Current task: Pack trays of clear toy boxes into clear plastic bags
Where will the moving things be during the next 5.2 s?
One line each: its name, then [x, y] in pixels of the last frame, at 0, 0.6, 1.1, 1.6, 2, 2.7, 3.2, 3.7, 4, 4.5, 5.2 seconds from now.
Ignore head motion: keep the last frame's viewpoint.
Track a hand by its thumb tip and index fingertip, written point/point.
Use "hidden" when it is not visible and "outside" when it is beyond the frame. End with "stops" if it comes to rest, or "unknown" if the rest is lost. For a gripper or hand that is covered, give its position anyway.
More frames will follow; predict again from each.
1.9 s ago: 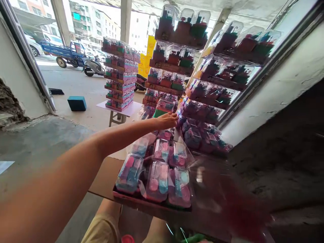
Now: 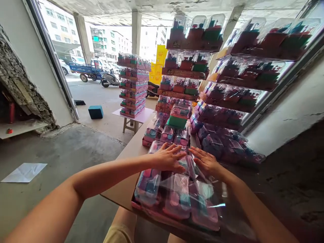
clear plastic bag: [180, 186] [180, 178] [178, 185] [179, 187] [179, 186] [178, 187] [179, 197] [178, 199] [178, 196] stops
green toy box with clear lid: [179, 117] [179, 116] [199, 125] [207, 139] [202, 144] [202, 154] stops
left hand: [185, 172]/[187, 154] [185, 170]/[187, 151] [182, 166]/[180, 145] [184, 164]/[186, 146] [184, 165]/[180, 140] [152, 153]/[151, 141] [136, 202]/[138, 200] [141, 208]/[139, 205] [141, 208]/[140, 204] [137, 207]/[138, 210] [137, 205]/[137, 208]
right hand: [193, 159]/[188, 151] [179, 113]/[184, 103] [202, 119]/[205, 110] [209, 137]/[211, 123] [205, 142]/[206, 129] [237, 173]/[241, 155] [231, 235]/[225, 227] unknown

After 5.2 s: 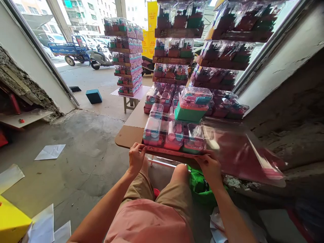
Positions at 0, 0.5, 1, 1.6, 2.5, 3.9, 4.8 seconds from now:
left hand: [146, 146]/[147, 148] [146, 146]/[146, 149] [145, 145]/[145, 149] [145, 145]/[145, 148] [144, 144]/[146, 147] [156, 100]/[153, 106] [154, 98]/[154, 101]

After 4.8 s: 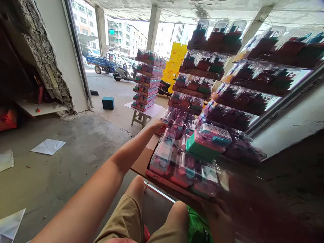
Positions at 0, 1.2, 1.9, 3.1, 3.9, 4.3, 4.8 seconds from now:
left hand: [168, 122]/[167, 125] [150, 175]/[148, 176] [149, 174]/[148, 175] [149, 172]/[147, 176] [149, 172]/[149, 171] [148, 171]/[149, 171] [151, 172]/[149, 171]
right hand: [204, 202]/[202, 203] [203, 199]/[201, 203] [203, 200]/[201, 202] [202, 200]/[202, 204] [200, 200]/[207, 197] [207, 204]/[206, 201] [175, 203]/[174, 189]

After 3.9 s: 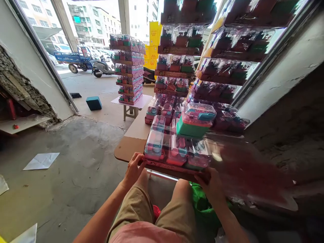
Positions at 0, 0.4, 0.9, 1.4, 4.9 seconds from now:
right hand: [197, 173]/[202, 170] [202, 175]/[202, 173] [175, 181]/[172, 170] [194, 172]/[201, 169] unknown

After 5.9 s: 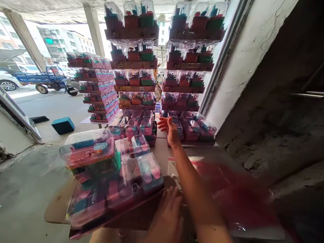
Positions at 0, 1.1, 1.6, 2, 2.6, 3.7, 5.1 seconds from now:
left hand: [185, 218]/[186, 201] [205, 192]/[198, 173] [208, 188]/[199, 172] [206, 187]/[197, 169] [204, 185]/[194, 167] [200, 184]/[195, 167] [204, 162]/[201, 160]
right hand: [171, 116]/[158, 119] [199, 156]/[200, 160] [191, 137]/[190, 136] [185, 152]/[184, 145] [182, 148]/[186, 150] [197, 147]/[194, 145] [230, 168]/[232, 167]

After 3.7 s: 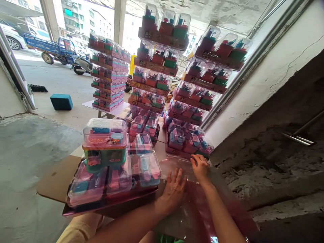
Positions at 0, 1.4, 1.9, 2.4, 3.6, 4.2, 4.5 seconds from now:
stack of reddish clear plastic bags: [202, 199] [208, 218] [208, 209] [206, 207] [202, 209] [202, 188] [202, 198]
left hand: [188, 193]/[187, 176] [195, 174]/[192, 171] [203, 166]/[196, 165] [206, 178]/[199, 165] outside/[210, 239] [180, 198]/[186, 192] [191, 229]/[190, 197]
right hand: [193, 158]/[190, 155] [217, 185]/[218, 184] [229, 179]/[225, 178] [221, 173]/[222, 177] [214, 183]/[214, 181] [216, 213]/[223, 211] [229, 197]/[237, 193]

